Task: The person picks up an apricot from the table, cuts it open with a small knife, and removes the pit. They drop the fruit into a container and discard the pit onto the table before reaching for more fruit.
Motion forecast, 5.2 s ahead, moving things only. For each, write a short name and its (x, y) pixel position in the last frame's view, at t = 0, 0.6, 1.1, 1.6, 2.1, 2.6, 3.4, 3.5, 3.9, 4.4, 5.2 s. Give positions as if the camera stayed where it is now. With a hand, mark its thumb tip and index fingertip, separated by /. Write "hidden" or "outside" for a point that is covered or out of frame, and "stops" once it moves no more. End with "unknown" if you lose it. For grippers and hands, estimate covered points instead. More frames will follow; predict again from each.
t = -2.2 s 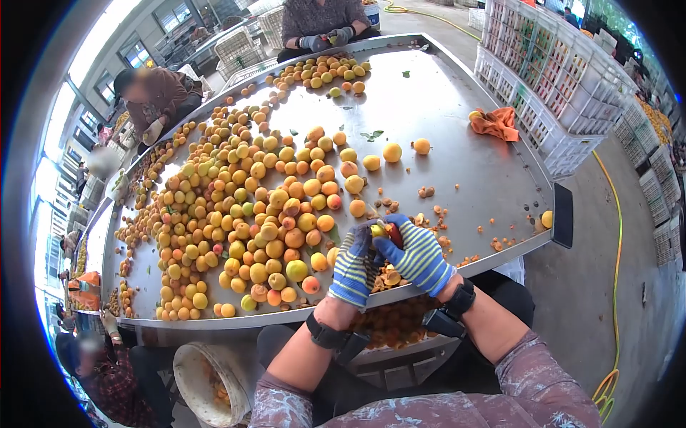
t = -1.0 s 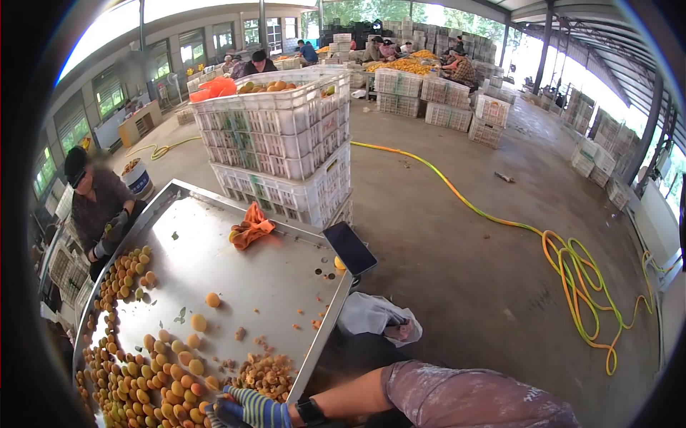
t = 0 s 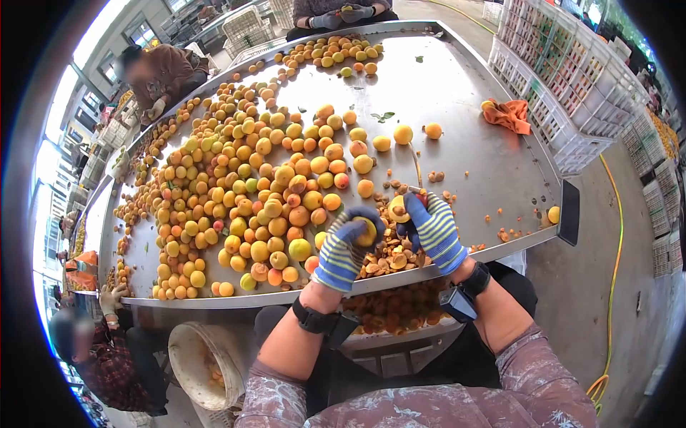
small curved knife with red handle: (420, 190) (425, 190) (402, 210) (453, 183) (429, 206) (430, 207) (456, 180) (459, 180) (463, 183) (451, 185) (450, 194)
yellow-green apricot: (381, 220) (405, 209) (385, 231) (397, 251) (397, 255) (403, 258) (397, 241) (398, 244) (404, 244) (402, 251) (400, 244)
left hand: (364, 228)/(371, 217) (416, 317)/(435, 312) (383, 226)/(388, 221) (383, 221)/(407, 235) (409, 250)/(409, 230) (413, 252)/(413, 250) (390, 231)/(399, 220) (393, 234)/(402, 223) (396, 233)/(403, 222) (391, 227)/(401, 228) (414, 237)/(408, 223)
right hand: (408, 193)/(402, 203) (413, 193)/(408, 204) (388, 222)/(399, 224) (433, 179)/(438, 206) (397, 210)/(392, 217) (396, 212)/(394, 216) (444, 170)/(437, 198) (446, 169)/(440, 199) (448, 173)/(442, 205) (445, 175)/(438, 208) (444, 180)/(439, 210)

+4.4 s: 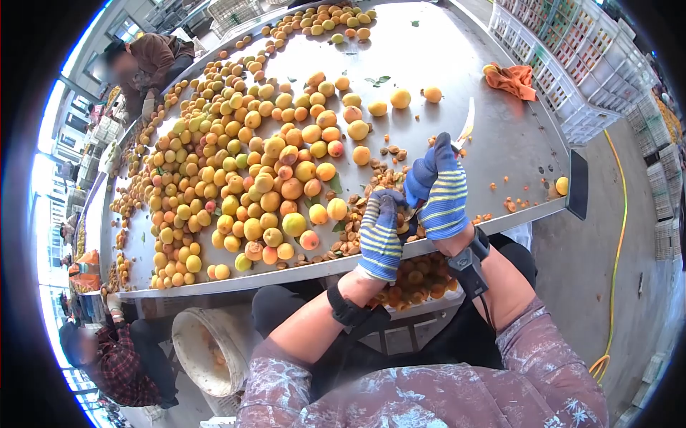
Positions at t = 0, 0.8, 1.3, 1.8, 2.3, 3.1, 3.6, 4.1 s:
small curved knife with red handle: (456, 148) (454, 158) (449, 141) (413, 165) (412, 160) (393, 181) (391, 190) (393, 190)
yellow-green apricot: (402, 223) (400, 215) (395, 225) (398, 246) hidden hidden hidden hidden
yellow-orange apricot: (318, 214) (318, 214) (318, 214) (318, 214) (318, 214) (363, 192) (372, 203) (377, 194)
left hand: (389, 196)/(401, 196) (415, 206)/(408, 191) (378, 182)/(421, 195) (408, 223)/(412, 215) (397, 253)/(404, 228) (345, 183)/(359, 180) (359, 192)/(377, 188) (362, 181)/(380, 176)
right hand: (448, 136)/(442, 174) (446, 143)/(442, 176) (429, 138)/(432, 161) (398, 186)/(416, 171) (410, 175)/(420, 166) (399, 214)/(395, 200) (391, 204)/(386, 204) (406, 182)/(415, 217)

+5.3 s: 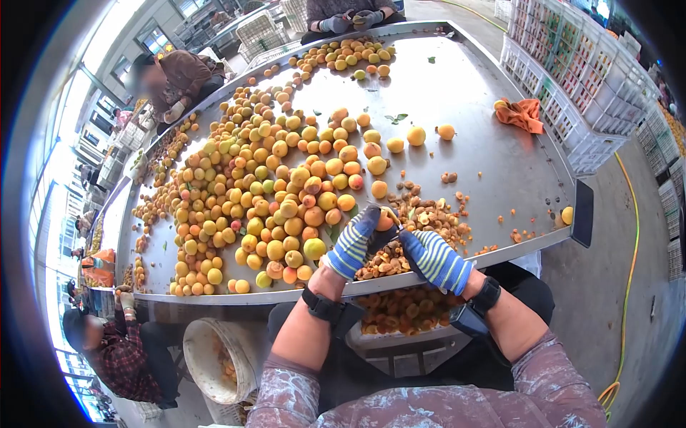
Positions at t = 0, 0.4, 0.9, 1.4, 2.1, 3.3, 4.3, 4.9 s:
left hand: (370, 206)/(388, 210) (369, 203)/(400, 201) (374, 208)/(383, 194) (378, 202)/(408, 208) (375, 213)/(398, 208) (372, 208)/(396, 210) (357, 205)/(393, 202) (378, 212)/(396, 208)
right hand: (402, 233)/(403, 255) (400, 233)/(403, 235) (401, 235)/(405, 239) (397, 235)/(397, 241) (398, 237)/(400, 235) (398, 238)/(406, 240) stops

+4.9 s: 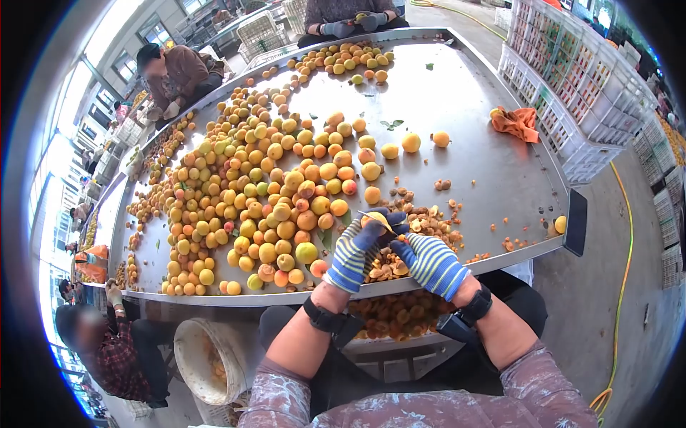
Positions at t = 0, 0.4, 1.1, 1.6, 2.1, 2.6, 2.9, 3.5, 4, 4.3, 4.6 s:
small curved knife with red handle: (398, 235) (392, 240) (405, 215) (418, 201) (429, 199) (404, 224) (459, 187) (479, 191) (466, 182) (461, 187) (477, 186)
yellow-orange apricot: (374, 223) (373, 226) (385, 226) (402, 228) (402, 220) (376, 227) (394, 246) (417, 255) (417, 259) (416, 257) (407, 255)
left hand: (370, 218)/(388, 215) (358, 215)/(387, 216) (372, 219)/(391, 205) (404, 249)/(408, 210) (396, 231)/(404, 223) (364, 217)/(382, 210) (398, 238)/(411, 226) (425, 262)/(432, 246) (427, 261)/(431, 247) (426, 262)/(430, 245) (407, 235)/(421, 250)
right hand: (393, 246)/(402, 247) (388, 246)/(394, 249) (395, 236)/(400, 213) (416, 209)/(408, 222) (426, 204)/(417, 221) (390, 234)/(402, 228) (438, 189)/(436, 212) (460, 184)/(455, 216) (456, 178)/(452, 210) (455, 178)/(453, 209) (471, 175)/(468, 205)

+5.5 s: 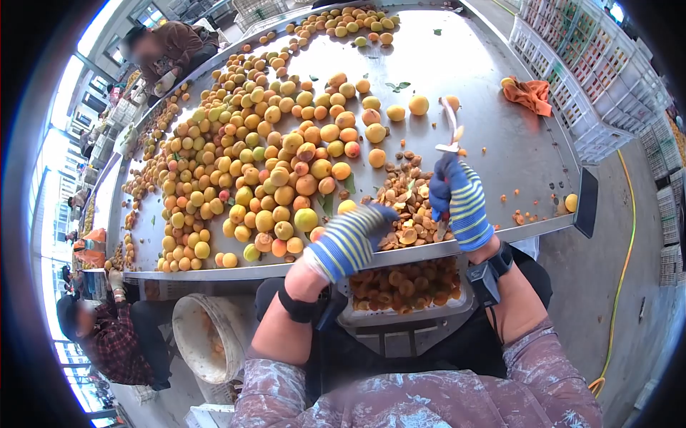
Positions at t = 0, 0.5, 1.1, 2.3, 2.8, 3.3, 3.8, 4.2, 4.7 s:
small curved knife with red handle: (451, 149) (409, 179) (401, 189) (400, 192) (393, 187) (387, 196) (394, 196) stops
yellow-orange apricot: (347, 209) (362, 207) (384, 199) (382, 199) (378, 193) (369, 184) (374, 184) stops
left hand: (385, 232)/(396, 216) (367, 211)/(359, 193) (370, 193)/(389, 185) (372, 192)/(387, 185) (369, 186)/(375, 176) (355, 180)/(363, 173) (367, 176)/(371, 162) (369, 180)/(384, 171) (362, 172)/(387, 173)
right hand: (454, 152)/(442, 174) (407, 190)/(402, 204) (402, 199)/(393, 208) (396, 200)/(394, 205) (405, 182)/(406, 212) (393, 199)/(389, 224) (392, 207)/(395, 213) (392, 206)/(401, 207) (394, 208)/(403, 207)

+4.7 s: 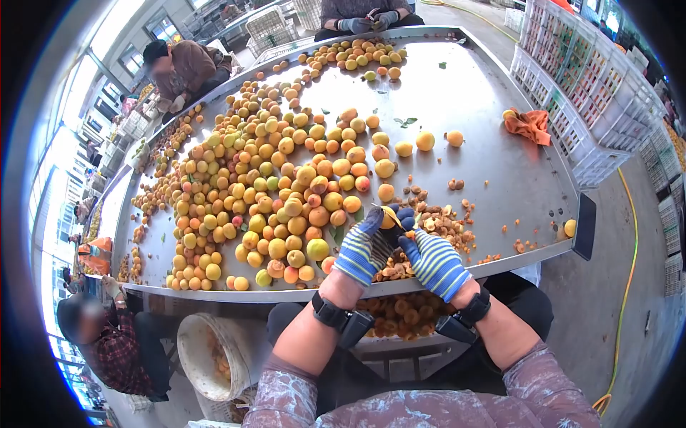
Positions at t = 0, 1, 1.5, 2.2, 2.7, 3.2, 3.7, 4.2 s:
small curved knife with red handle: (404, 230) (405, 228) (410, 230) (418, 220) (425, 223) (416, 226) (426, 218) (391, 241)
yellow-orange apricot: (386, 218) (386, 216) (386, 214) (404, 224) (415, 230) (412, 238) (411, 235) (391, 248)
left hand: (373, 207)/(396, 208) (389, 215)/(392, 207) (394, 224)/(367, 183) (385, 225)/(398, 218) (405, 231)/(420, 222) (406, 235)/(420, 227) (399, 237)/(412, 229) (386, 218)/(398, 215)
right hand: (402, 240)/(410, 239) (404, 237)/(408, 252) (408, 239)/(420, 242) (414, 234)/(424, 217) (413, 236)/(421, 228) (410, 244)/(418, 234) (406, 244)/(409, 226) (392, 251)/(392, 233)

